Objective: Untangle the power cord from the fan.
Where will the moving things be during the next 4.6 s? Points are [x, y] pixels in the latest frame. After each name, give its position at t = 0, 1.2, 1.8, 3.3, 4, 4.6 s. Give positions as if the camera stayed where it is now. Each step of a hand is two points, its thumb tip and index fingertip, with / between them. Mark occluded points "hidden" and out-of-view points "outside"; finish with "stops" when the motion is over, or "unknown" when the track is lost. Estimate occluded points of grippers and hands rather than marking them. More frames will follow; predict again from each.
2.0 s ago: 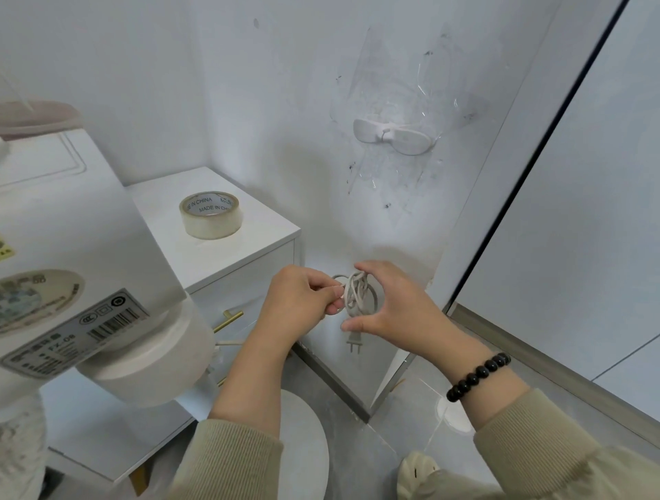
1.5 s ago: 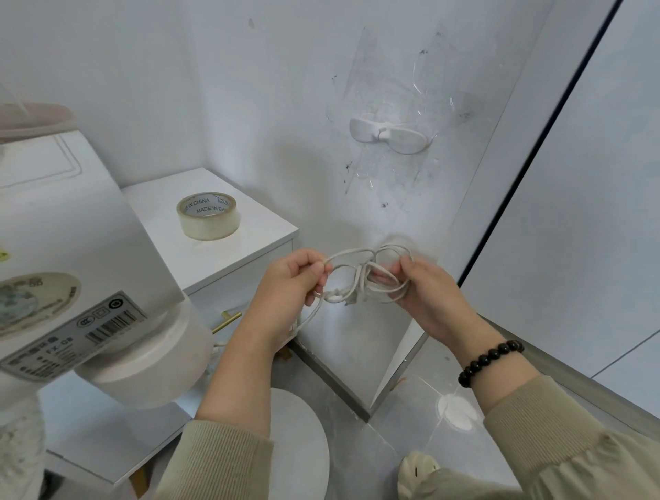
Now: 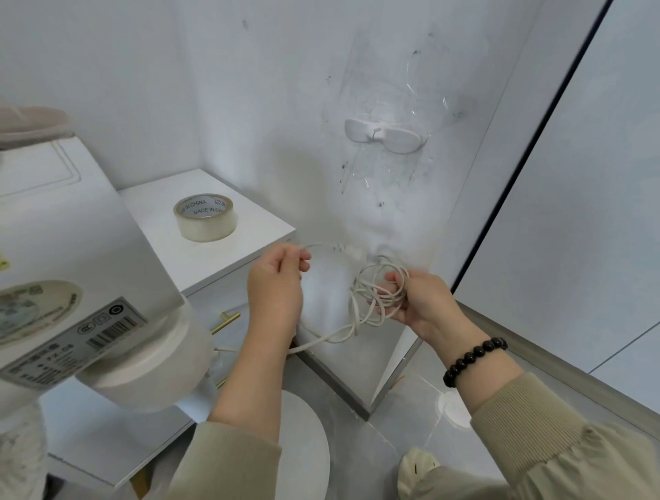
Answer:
white power cord: [371, 294] [357, 280] [350, 300] [345, 316] [344, 324] [328, 313]
left hand: [289, 249]/[312, 257] [331, 289]/[337, 302] [341, 281]/[335, 304] [320, 282]/[324, 304] [317, 281]/[325, 302] [306, 285]/[319, 298]
right hand: [396, 284]/[386, 281] [380, 289]/[350, 267] [345, 298]/[348, 304] [343, 274]/[351, 290] [395, 268]/[387, 251] [399, 258]/[387, 278]

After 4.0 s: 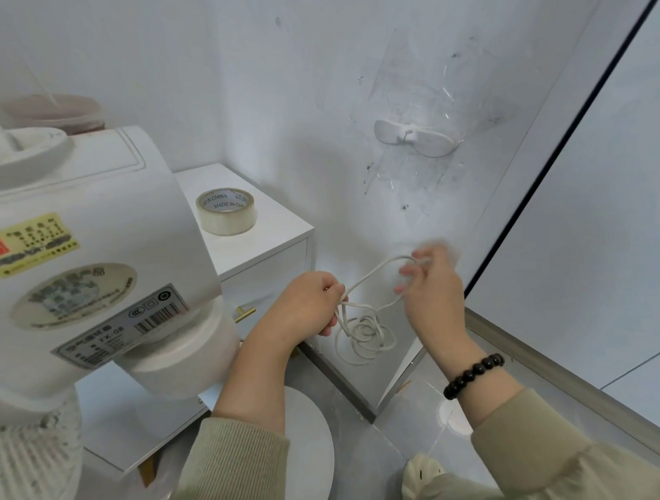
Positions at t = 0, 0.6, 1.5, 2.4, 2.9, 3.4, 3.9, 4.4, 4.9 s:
white power cord: [363, 325] [348, 313] [369, 310] [378, 314] [380, 311] [356, 305] [357, 324] [362, 306] [397, 277]
left hand: [339, 281]/[345, 302] [327, 284]/[339, 298] [348, 282]/[325, 249] [342, 292]/[351, 310] [343, 281]/[354, 305] [336, 278]/[353, 299] [332, 282]/[349, 296] [324, 262]/[350, 268] [354, 252]/[361, 250]
right hand: [417, 272]/[409, 254] [421, 262]/[408, 281] [380, 273]/[380, 288] [409, 255]/[408, 275] [422, 249]/[414, 268] [402, 263]/[391, 275] [422, 266]/[409, 253] [378, 321]/[351, 303] [401, 271]/[409, 272]

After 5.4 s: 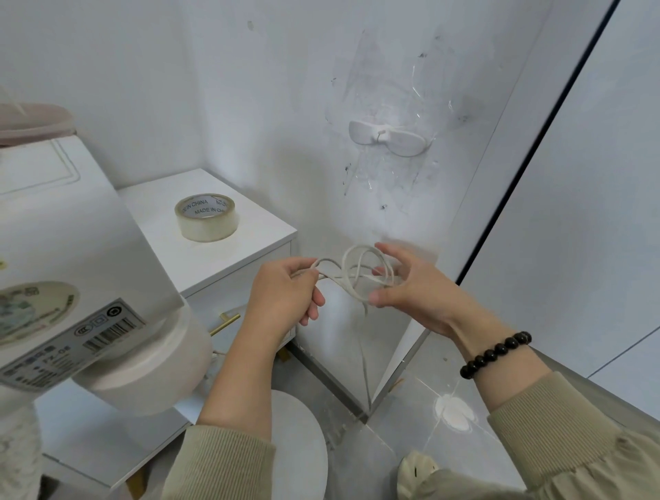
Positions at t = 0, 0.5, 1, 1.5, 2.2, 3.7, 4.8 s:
white power cord: [356, 276] [354, 272] [359, 278] [343, 291] [355, 281] [347, 314] [322, 338]
left hand: [311, 268]/[319, 258] [306, 278]/[327, 271] [291, 289]/[311, 264] [314, 272]/[318, 251] [353, 290]/[344, 260] [325, 266]/[335, 284] [330, 295]/[328, 319]
right hand: [367, 301]/[368, 252] [385, 266]/[370, 279] [405, 258]/[399, 249] [379, 267]/[362, 269] [392, 250]/[390, 274] [372, 265]/[370, 275] [358, 287]/[349, 282]

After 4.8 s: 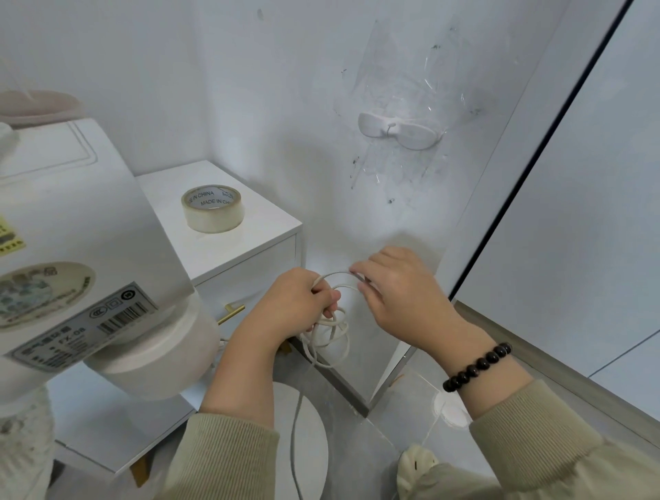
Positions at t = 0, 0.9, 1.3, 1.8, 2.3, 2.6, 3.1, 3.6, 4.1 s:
white power cord: [328, 330] [341, 300] [342, 298] [335, 307] [323, 283] [325, 284] [337, 263] [365, 289] [369, 279]
left hand: [336, 288]/[334, 312] [344, 296]/[337, 316] [343, 294]/[344, 312] [341, 296]/[334, 310] [294, 274]/[304, 277] [298, 268]/[311, 268] [317, 261]/[326, 241] [332, 254]/[337, 279] [291, 280]/[307, 288]
right hand: [365, 280]/[355, 275] [417, 238]/[399, 249] [421, 261]/[370, 208] [382, 278]/[364, 274] [451, 242]/[433, 224] [428, 266]/[399, 236] [346, 269]/[353, 286] [380, 270]/[373, 274] [392, 230]/[382, 243]

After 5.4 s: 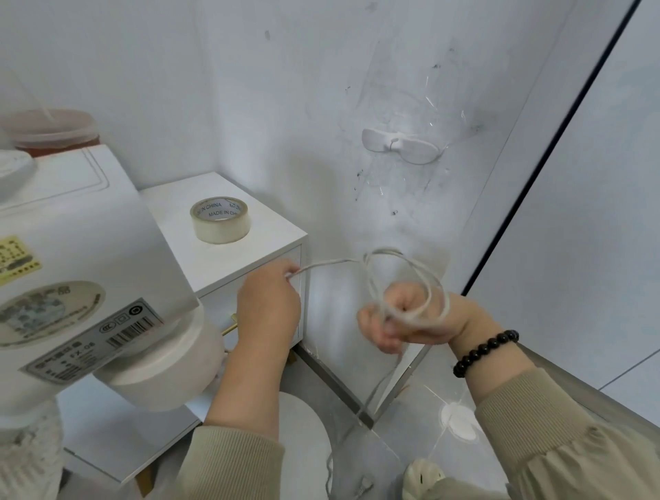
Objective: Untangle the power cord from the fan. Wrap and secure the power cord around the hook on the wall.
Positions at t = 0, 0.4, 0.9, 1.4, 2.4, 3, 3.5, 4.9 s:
white power cord: [387, 278] [356, 298] [380, 312] [335, 300] [418, 335] [411, 114] [381, 105] [342, 192]
left hand: [275, 283]/[299, 267] [294, 314]/[322, 273] [351, 293]/[352, 309] [281, 239]/[299, 259] [358, 233]/[351, 258] [321, 143]/[313, 151] [350, 144]/[330, 147] [326, 183]/[351, 191]
right hand: [366, 329]/[358, 344] [380, 253]/[378, 277] [410, 262]/[389, 259] [357, 291]/[355, 297] [421, 250]/[419, 275] [506, 101]/[494, 116] [445, 90]/[445, 68] [388, 189]/[373, 175]

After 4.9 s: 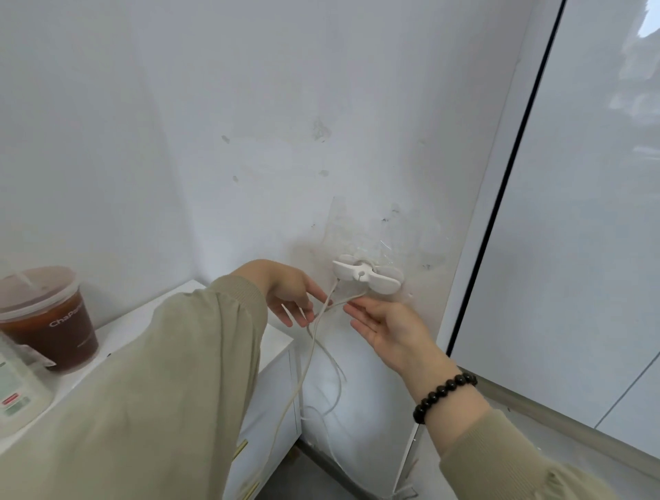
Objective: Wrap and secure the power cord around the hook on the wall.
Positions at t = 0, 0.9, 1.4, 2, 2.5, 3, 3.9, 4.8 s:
white power cord: [322, 314] [327, 301] [343, 252] [340, 206] [391, 170] [440, 175] [456, 194] [419, 202]
left hand: [305, 305]/[329, 305] [325, 251]/[315, 260] [328, 214]/[334, 225] [319, 207]/[327, 223] [372, 182]/[365, 210] [407, 182]/[395, 216] [423, 190]/[416, 223] [349, 15]/[348, 75]
right hand: [363, 312]/[347, 298] [396, 273]/[410, 296] [372, 264]/[391, 282] [371, 215]/[373, 241] [449, 176]/[462, 214] [516, 163]/[511, 164] [505, 223]/[512, 205] [526, 202]/[515, 239]

